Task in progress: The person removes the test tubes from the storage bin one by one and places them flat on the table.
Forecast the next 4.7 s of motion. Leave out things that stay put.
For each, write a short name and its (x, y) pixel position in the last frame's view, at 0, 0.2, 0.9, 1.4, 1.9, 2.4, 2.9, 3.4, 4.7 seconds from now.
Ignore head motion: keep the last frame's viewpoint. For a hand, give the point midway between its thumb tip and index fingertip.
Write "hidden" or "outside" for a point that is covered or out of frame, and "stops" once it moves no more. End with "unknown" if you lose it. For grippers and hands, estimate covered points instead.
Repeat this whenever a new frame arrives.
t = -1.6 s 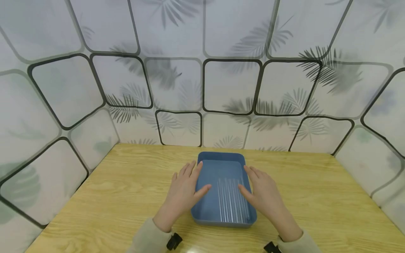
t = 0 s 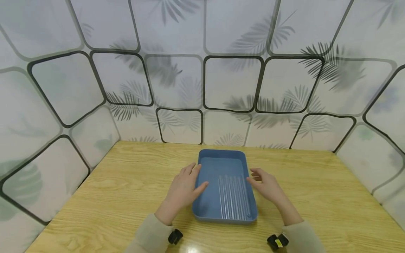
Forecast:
right hand: (249, 173) (250, 173) (250, 181) stops

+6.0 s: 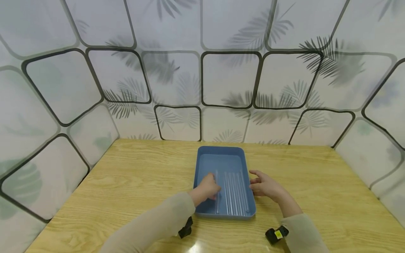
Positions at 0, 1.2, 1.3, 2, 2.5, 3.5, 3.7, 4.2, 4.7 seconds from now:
clear glass test tube: (217, 192) (217, 177) (215, 176) (199, 175) (189, 175) (186, 182) stops
left hand: (216, 181) (217, 168) (214, 167) (197, 164) (189, 166) (186, 173) stops

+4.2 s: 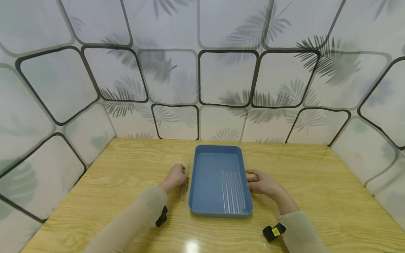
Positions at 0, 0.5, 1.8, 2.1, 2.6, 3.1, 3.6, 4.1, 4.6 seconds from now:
left hand: (186, 173) (185, 173) (185, 173) (185, 173) (185, 173) (185, 170) (190, 166) (197, 164) (206, 166)

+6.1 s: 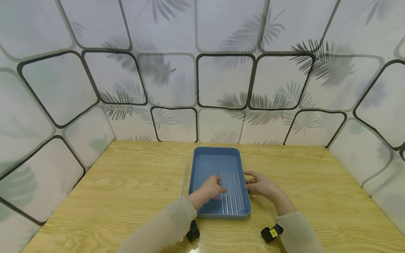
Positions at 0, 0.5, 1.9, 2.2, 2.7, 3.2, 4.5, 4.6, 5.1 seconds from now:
clear glass test tube: (224, 193) (223, 193) (224, 193) (225, 193) (225, 193) (225, 192) (225, 186) (224, 186) (215, 184)
left hand: (224, 185) (224, 184) (223, 183) (223, 183) (224, 184) (225, 183) (225, 175) (225, 175) (216, 173)

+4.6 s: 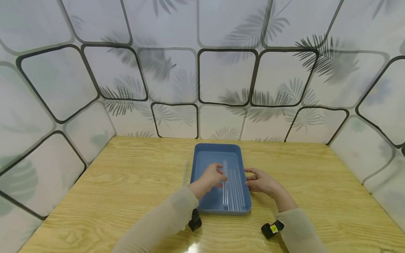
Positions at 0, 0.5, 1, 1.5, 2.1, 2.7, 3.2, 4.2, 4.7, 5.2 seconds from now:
clear glass test tube: (225, 183) (216, 181) (207, 176) (198, 174) (191, 175) (184, 176) (180, 178) (176, 178) stops
left hand: (226, 172) (217, 170) (207, 166) (199, 164) (192, 164) (184, 166) (181, 167) (177, 169) stops

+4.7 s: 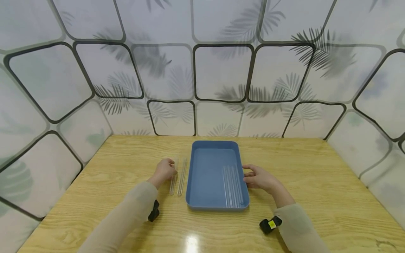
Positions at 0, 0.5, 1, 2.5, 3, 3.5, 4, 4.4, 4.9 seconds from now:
left hand: (175, 168) (175, 167) (174, 167) (185, 160) (196, 160) (210, 170) (216, 178) (219, 178) (224, 180)

